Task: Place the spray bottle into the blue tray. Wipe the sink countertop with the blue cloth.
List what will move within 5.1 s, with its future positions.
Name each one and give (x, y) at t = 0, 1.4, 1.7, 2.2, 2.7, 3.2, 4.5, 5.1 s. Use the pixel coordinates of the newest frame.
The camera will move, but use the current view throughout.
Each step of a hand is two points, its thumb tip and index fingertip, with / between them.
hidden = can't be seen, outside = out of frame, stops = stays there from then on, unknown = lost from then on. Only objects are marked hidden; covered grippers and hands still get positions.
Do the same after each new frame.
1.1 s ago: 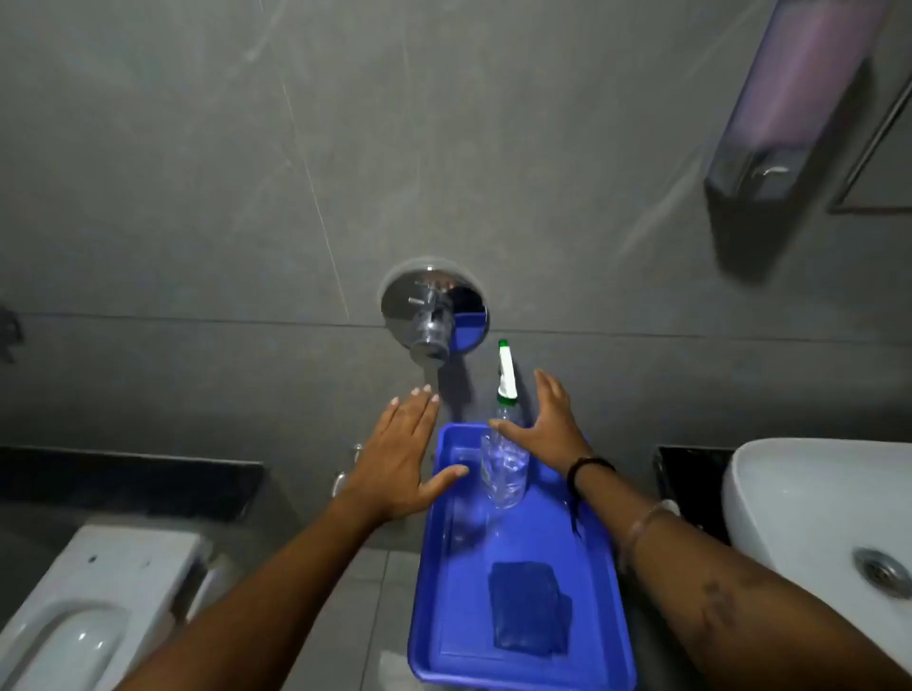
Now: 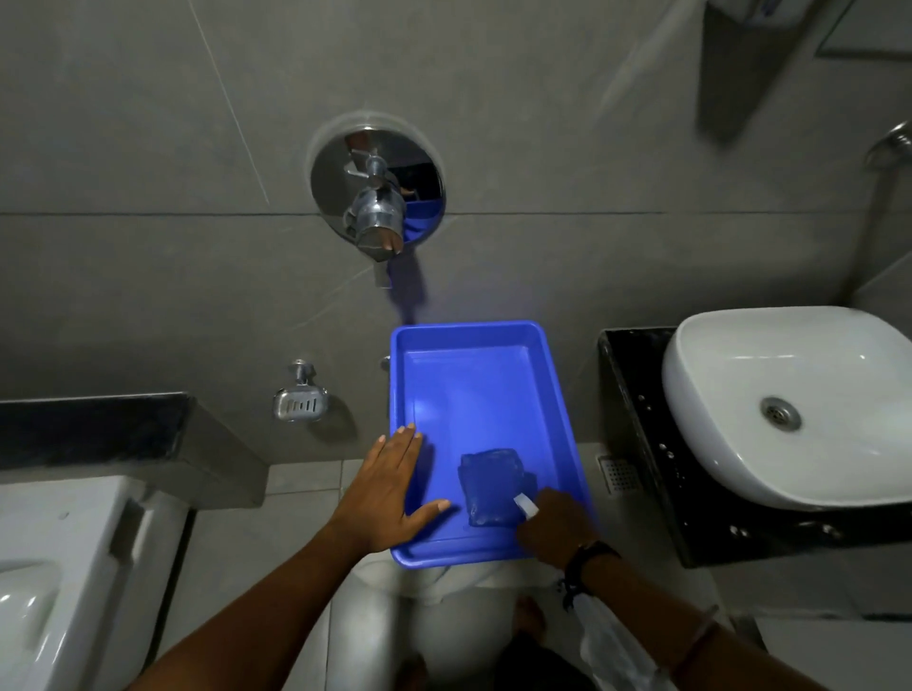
clear spray bottle with white and green nozzle: (596, 621) (594, 638) (594, 643) (590, 651) (595, 651) (517, 390) (457, 341) (457, 341)
blue cloth: (494, 486) (494, 486) (494, 486) (494, 486) (494, 486) (494, 486) (509, 478) (670, 462)
left hand: (447, 500)/(420, 432) (450, 513)/(425, 441) (447, 515)/(422, 443) (444, 514)/(419, 441) (444, 509)/(420, 441) (446, 469)/(422, 420) (511, 464)/(520, 469) (679, 490)/(671, 456)
right hand: (520, 515)/(533, 516) (521, 527)/(536, 528) (521, 529)/(537, 530) (524, 538)/(537, 540) (535, 541)/(543, 543) (514, 306)/(500, 286) (520, 482)/(545, 485) (834, 465)/(823, 465)

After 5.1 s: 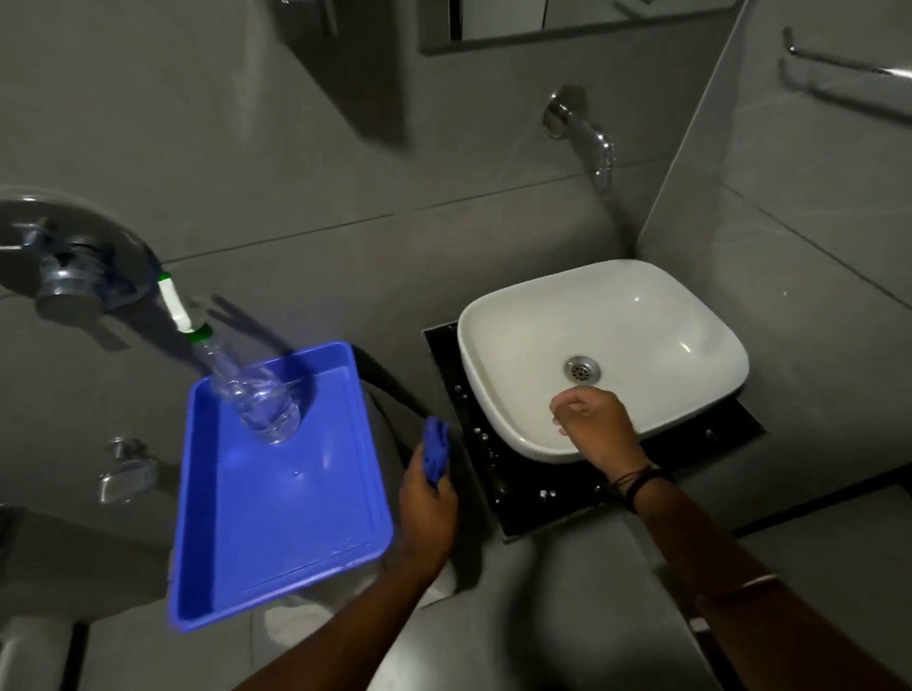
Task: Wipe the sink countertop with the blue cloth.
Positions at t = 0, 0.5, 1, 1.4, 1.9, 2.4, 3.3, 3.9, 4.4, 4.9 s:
blue cloth: (435, 449) (537, 486) (499, 467) (454, 396) (440, 335) (503, 474) (633, 470) (720, 420) (519, 489) (454, 550)
left hand: (443, 475)/(435, 443) (610, 530)/(539, 477) (568, 524)/(506, 462) (477, 462)/(471, 397) (461, 398)/(457, 340) (549, 558)/(514, 468) (541, 375)/(475, 356) (541, 370)/(474, 351) (473, 421)/(439, 393) (415, 502)/(414, 481)
right hand: (560, 414)/(551, 416) (570, 407)/(577, 402) (550, 402)/(565, 383) (554, 395)/(571, 382) (552, 386)/(574, 382) (555, 401)/(571, 386) (601, 515)/(614, 466) (659, 442)/(688, 425) (475, 568)/(489, 505) (447, 549)/(436, 527)

